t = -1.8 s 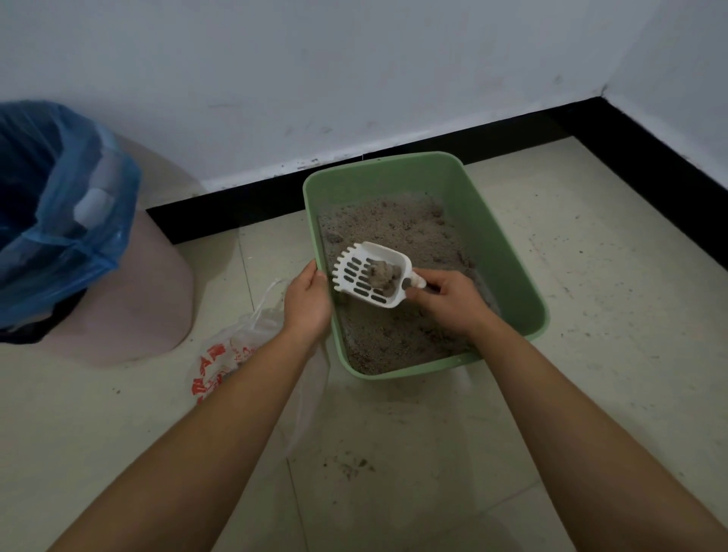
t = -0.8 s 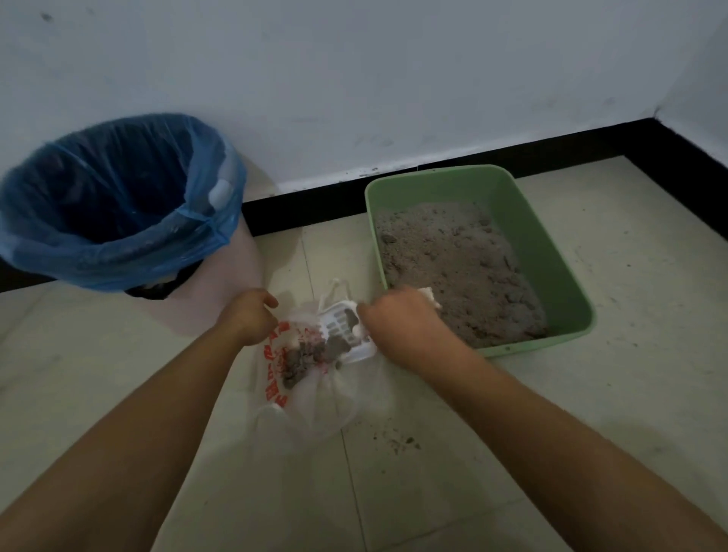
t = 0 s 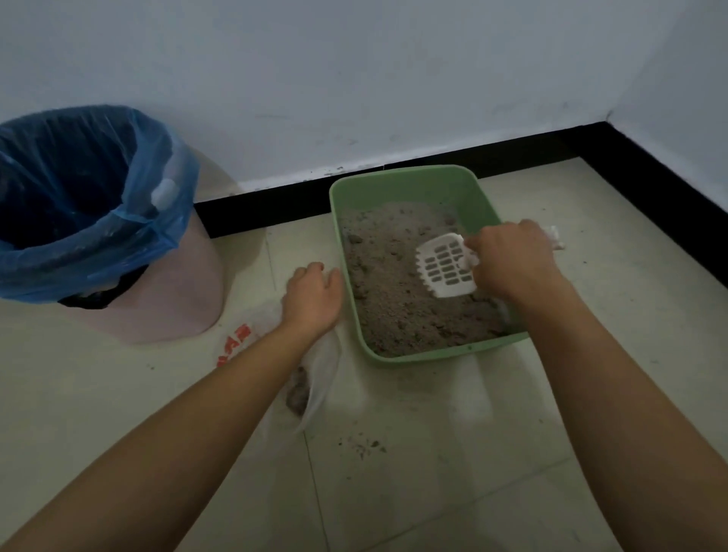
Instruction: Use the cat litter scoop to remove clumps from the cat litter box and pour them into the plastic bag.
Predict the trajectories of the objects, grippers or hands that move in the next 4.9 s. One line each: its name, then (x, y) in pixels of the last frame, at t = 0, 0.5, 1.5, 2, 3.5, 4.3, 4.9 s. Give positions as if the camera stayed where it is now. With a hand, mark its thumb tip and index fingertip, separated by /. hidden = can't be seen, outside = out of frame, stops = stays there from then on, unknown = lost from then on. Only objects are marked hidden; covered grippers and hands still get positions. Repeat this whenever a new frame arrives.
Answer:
white slotted litter scoop: (450, 265) (484, 302) (408, 314) (404, 304) (334, 294) (369, 261) (440, 260)
translucent plastic bag with red print: (290, 381) (271, 355) (271, 355) (271, 355) (268, 383) (287, 362) (307, 361)
left hand: (332, 268)/(321, 271) (349, 276)/(335, 268) (343, 281)/(346, 278) (343, 284)/(359, 295) (250, 305)/(245, 278) (269, 281)/(271, 279) (339, 241)/(346, 235)
right hand: (482, 259)/(478, 255) (498, 279)/(487, 273) (439, 314)/(428, 299) (435, 306)/(424, 290) (360, 288)/(358, 286) (396, 259)/(394, 244) (457, 256)/(465, 261)

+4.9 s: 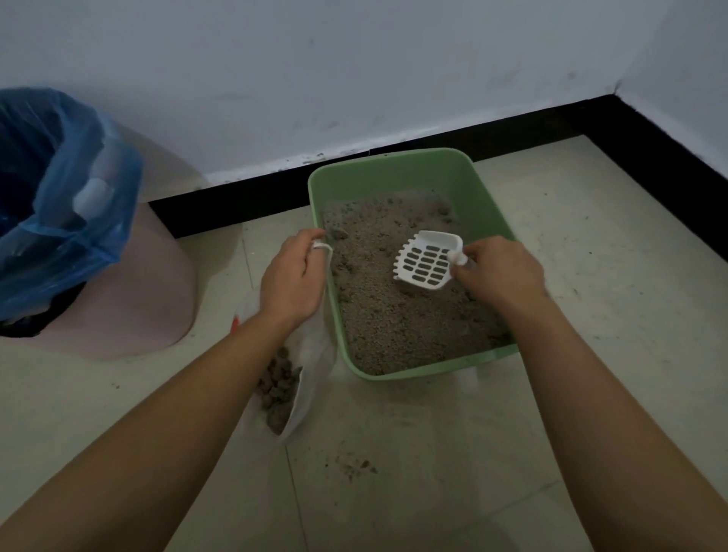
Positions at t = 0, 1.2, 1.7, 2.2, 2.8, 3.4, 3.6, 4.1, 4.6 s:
white slotted litter scoop: (432, 259) (377, 261) (403, 272) (461, 273) (392, 268) (378, 277) (379, 276) (383, 287) (386, 276)
translucent plastic bag with red print: (284, 381) (242, 364) (242, 364) (242, 364) (242, 364) (242, 364) (242, 364) (293, 380) (284, 373)
left hand: (316, 243)/(325, 234) (310, 243)/(329, 262) (311, 242)/(330, 257) (320, 258)/(336, 276) (318, 259)/(337, 268) (317, 264)/(339, 279) (319, 269)/(339, 290) (324, 274)/(342, 284) (308, 256)/(312, 287)
right hand: (452, 255)/(460, 259) (393, 261)/(390, 242) (436, 286)/(429, 266) (477, 265)/(486, 267) (416, 275)/(413, 259) (411, 292)/(408, 269) (412, 288)/(409, 266) (418, 299)/(413, 277) (419, 297)/(416, 274)

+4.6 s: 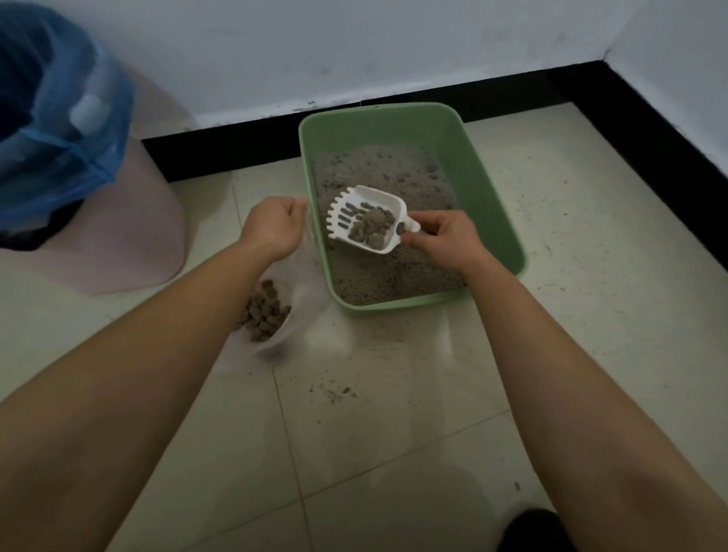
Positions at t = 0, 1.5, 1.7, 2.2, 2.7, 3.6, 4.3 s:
white slotted litter scoop: (372, 220) (256, 269) (260, 260) (392, 201) (443, 253) (387, 242) (366, 234)
translucent plastic bag with red print: (273, 307) (224, 301) (227, 304) (242, 306) (239, 288) stops
left hand: (298, 194)/(301, 227) (237, 170)/(227, 166) (237, 169)/(230, 169) (260, 158)/(268, 173) (317, 202)/(306, 205) (311, 210)/(326, 228) (310, 209)/(327, 225)
right hand: (401, 239)/(400, 218) (303, 264)/(293, 265) (302, 263)/(284, 251) (417, 196)/(416, 182) (460, 238)/(472, 232) (395, 249)/(394, 239) (399, 241)/(395, 224)

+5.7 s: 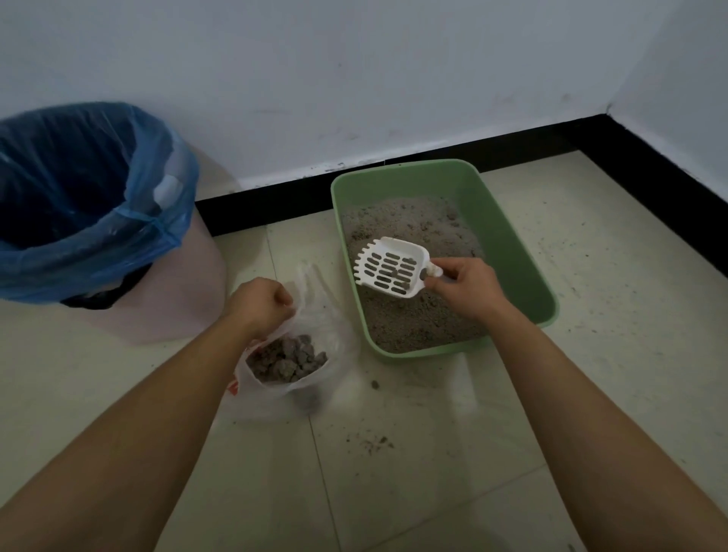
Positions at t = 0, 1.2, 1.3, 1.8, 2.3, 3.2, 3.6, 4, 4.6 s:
white slotted litter scoop: (396, 269) (414, 212) (431, 216) (387, 207) (385, 229) (453, 279) (414, 282) (413, 270) (401, 287)
translucent plastic bag with red print: (290, 355) (290, 353) (302, 357) (272, 338) stops
left hand: (294, 306)/(292, 304) (285, 248)/(289, 250) (316, 244)/(318, 250) (344, 248)/(352, 252) (345, 244)/(358, 233) (347, 252)/(354, 263) (345, 251)/(350, 257) (343, 253)/(354, 269) (346, 268)/(361, 280)
right hand: (428, 280)/(423, 261) (432, 221)/(439, 223) (449, 227)/(457, 233) (410, 218)/(410, 199) (393, 237)/(398, 225) (472, 276)/(475, 277) (421, 283)/(417, 287) (443, 279)/(437, 266) (434, 293)/(424, 277)

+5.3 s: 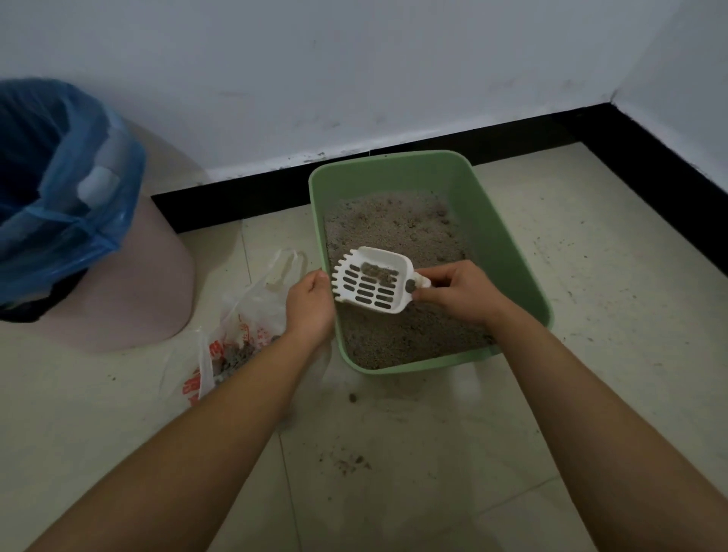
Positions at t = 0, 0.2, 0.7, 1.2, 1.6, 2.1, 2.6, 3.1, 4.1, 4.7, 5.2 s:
white slotted litter scoop: (379, 280) (376, 257) (267, 331) (347, 249) (458, 284) (425, 272) (437, 311) (406, 329) (392, 326) (391, 323) (390, 309)
translucent plastic bag with red print: (237, 347) (277, 367) (250, 368) (259, 368) (247, 353) stops
left hand: (320, 273)/(339, 286) (288, 256)/(301, 263) (198, 338)/(202, 307) (243, 289)/(239, 273) (342, 276)/(320, 271) (328, 281)/(316, 271) (325, 282)/(323, 275) (323, 282)/(325, 275) (315, 280)/(325, 281) (323, 291)/(339, 294) (322, 290)/(341, 301)
right hand: (415, 295)/(405, 275) (411, 279)/(406, 257) (306, 327)/(281, 308) (371, 247)/(377, 234) (492, 266)/(486, 267) (452, 269)/(432, 241) (453, 292)/(441, 277) (418, 319)/(405, 308) (422, 320)/(409, 304) (420, 320)/(407, 300) (426, 310)/(414, 295)

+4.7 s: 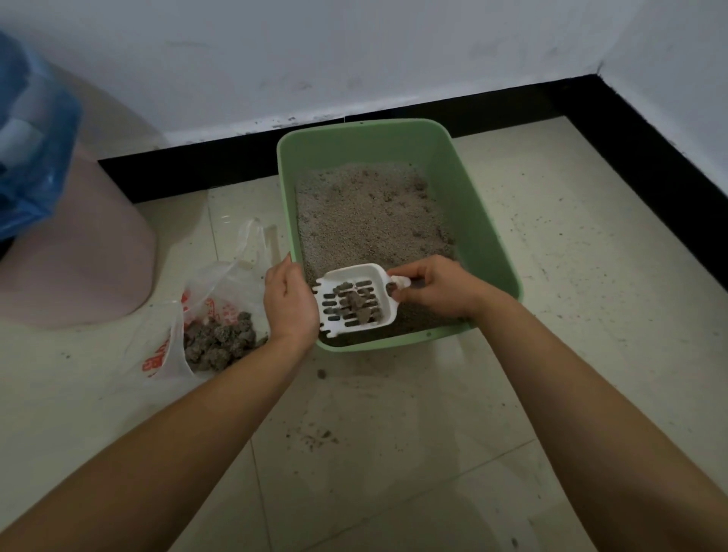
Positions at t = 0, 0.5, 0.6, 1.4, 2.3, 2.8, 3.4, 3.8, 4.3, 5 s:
white slotted litter scoop: (361, 299) (360, 285) (360, 259) (231, 289) (458, 302) (431, 239) (412, 195) (407, 178) (348, 231) (347, 225)
left hand: (289, 265)/(308, 269) (288, 265)/(309, 277) (273, 254)/(301, 261) (110, 298)/(130, 283) (337, 252)/(312, 204) (314, 233)/(288, 192) (315, 232)/(292, 191) (312, 229)/(290, 190) (297, 249)/(279, 225) (295, 256)/(283, 233)
right hand: (391, 296)/(378, 276) (396, 286)/(384, 270) (398, 266)/(388, 252) (288, 290)/(263, 263) (497, 296)/(502, 291) (456, 256)/(455, 256) (423, 215)/(421, 214) (416, 207)/(412, 222) (376, 256)/(373, 246) (370, 259)/(367, 244)

